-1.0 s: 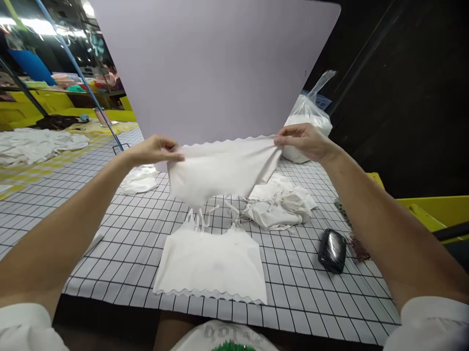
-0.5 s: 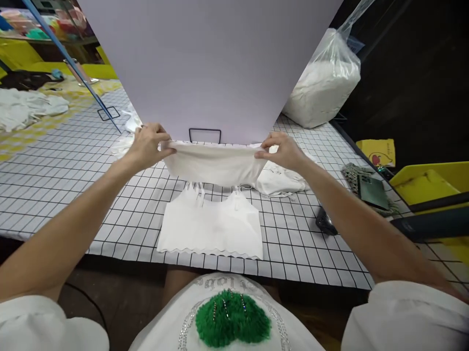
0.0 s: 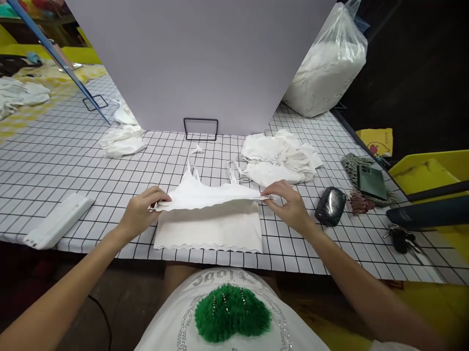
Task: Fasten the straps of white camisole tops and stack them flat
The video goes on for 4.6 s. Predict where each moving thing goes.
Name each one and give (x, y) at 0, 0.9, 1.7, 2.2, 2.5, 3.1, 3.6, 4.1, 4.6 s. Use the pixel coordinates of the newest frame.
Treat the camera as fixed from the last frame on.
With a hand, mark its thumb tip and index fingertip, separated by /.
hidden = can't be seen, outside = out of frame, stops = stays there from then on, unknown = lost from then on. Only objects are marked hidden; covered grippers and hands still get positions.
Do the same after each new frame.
white scalloped camisole top: (210, 196) (212, 224) (213, 226) (211, 222) (208, 221) (204, 221) (212, 226) stops
left hand: (163, 205)/(170, 204) (176, 234)/(184, 228) (191, 155)/(186, 158) (200, 161)/(201, 166) (179, 148)/(189, 157) (183, 182)/(186, 187) (190, 210)/(188, 207) (195, 210)/(193, 211) (195, 209)/(192, 211)
right hand: (265, 198)/(262, 199) (229, 203)/(215, 198) (210, 160)/(209, 162) (193, 146)/(195, 156) (196, 158)/(189, 164) (183, 183)/(183, 184) (195, 195)/(197, 198) (196, 201)/(199, 207) (192, 203)/(198, 208)

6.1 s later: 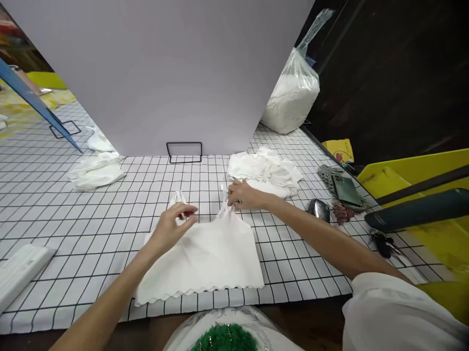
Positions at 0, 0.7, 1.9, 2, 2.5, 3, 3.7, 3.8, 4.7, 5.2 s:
white scalloped camisole top: (203, 255) (213, 257) (207, 260) (207, 260) (205, 259) (202, 258) stops
left hand: (198, 216)/(198, 213) (236, 208)/(236, 209) (237, 232)/(237, 240) (239, 235)/(239, 242) (223, 234)/(223, 236) (220, 241)/(218, 238) (223, 240)/(220, 245) stops
right hand: (234, 207)/(233, 207) (263, 189)/(266, 193) (247, 211)/(252, 212) (242, 223)/(238, 213) (230, 230)/(230, 235) (228, 225)/(227, 229) (221, 230)/(222, 236) (223, 228)/(223, 235) (225, 229)/(226, 235) (219, 220)/(223, 219)

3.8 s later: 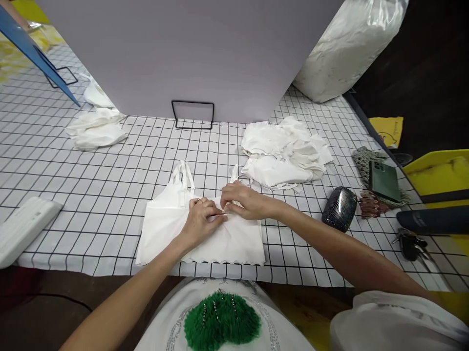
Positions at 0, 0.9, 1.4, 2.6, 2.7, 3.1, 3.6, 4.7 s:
white scalloped camisole top: hidden hidden hidden hidden hidden hidden (273, 138) (274, 149)
left hand: (227, 217)/(224, 221) (226, 217)/(224, 221) (227, 218)/(223, 221) (174, 222)/(169, 196) (191, 220)/(191, 196) (232, 240)/(239, 215) (229, 203)/(235, 187) (228, 85)/(233, 114)
right hand: (227, 206)/(227, 212) (230, 207)/(230, 213) (224, 196)/(229, 196) (271, 171)/(262, 167) (252, 160)/(245, 163) (238, 155)/(235, 155) (268, 136)/(270, 135) (302, 22)/(278, 40)

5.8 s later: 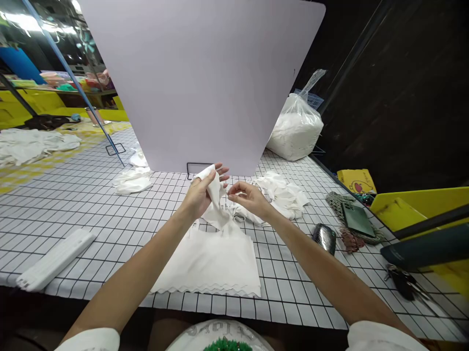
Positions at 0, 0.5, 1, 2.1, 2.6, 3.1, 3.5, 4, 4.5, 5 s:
white scalloped camisole top: (213, 197) (214, 198) (218, 192) (210, 191) (220, 176) (211, 148) (207, 183) (206, 232) (206, 260) (207, 266)
left hand: (218, 169)/(225, 165) (213, 182)/(211, 181) (197, 176)/(198, 177) (209, 173)/(202, 173) (170, 173)/(162, 178) (163, 135)/(158, 130) (168, 177)/(165, 178) (160, 243)/(165, 243) (170, 273)/(182, 250) (186, 200)/(183, 201)
right hand: (224, 198)/(226, 195) (228, 182)/(231, 187) (241, 164)/(242, 172) (225, 178)/(225, 169) (273, 138)/(276, 141) unknown

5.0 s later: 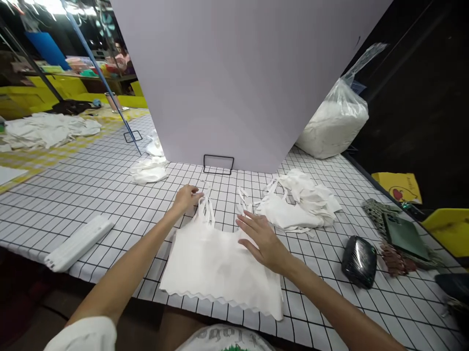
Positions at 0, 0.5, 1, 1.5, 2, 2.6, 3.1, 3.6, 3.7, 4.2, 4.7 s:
left hand: (202, 195)/(199, 195) (213, 188)/(213, 192) (206, 190)/(212, 198) (210, 212)/(211, 212) (203, 247)/(199, 243) (206, 246)/(204, 250) (206, 245)/(204, 249) (206, 245)/(204, 249) (206, 246)/(204, 250) (205, 245)/(204, 249) (204, 244)/(200, 249)
right hand: (242, 239)/(233, 223) (211, 184)/(211, 194) (214, 189)/(206, 189) (207, 211)/(202, 210) (212, 231)/(213, 237) (209, 234)/(214, 242) (210, 237)/(216, 244) (209, 236)/(214, 244) (210, 236)/(215, 244) (208, 237)/(211, 245) (202, 237)/(205, 240)

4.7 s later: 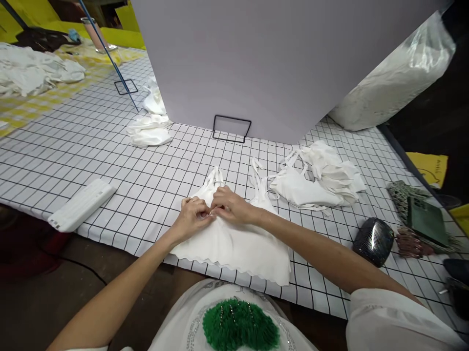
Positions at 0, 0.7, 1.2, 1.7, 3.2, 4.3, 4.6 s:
left hand: (214, 217)/(209, 221) (207, 211)/(211, 203) (246, 180)/(244, 178) (252, 168)/(249, 166) (275, 213)/(262, 213) (252, 227)/(248, 230) (251, 226)/(247, 231)
right hand: (211, 209)/(214, 213) (233, 156)/(229, 158) (251, 160)/(253, 162) (249, 161)/(257, 165) (263, 214)/(259, 212) (256, 223)/(257, 228) (256, 223)/(257, 228)

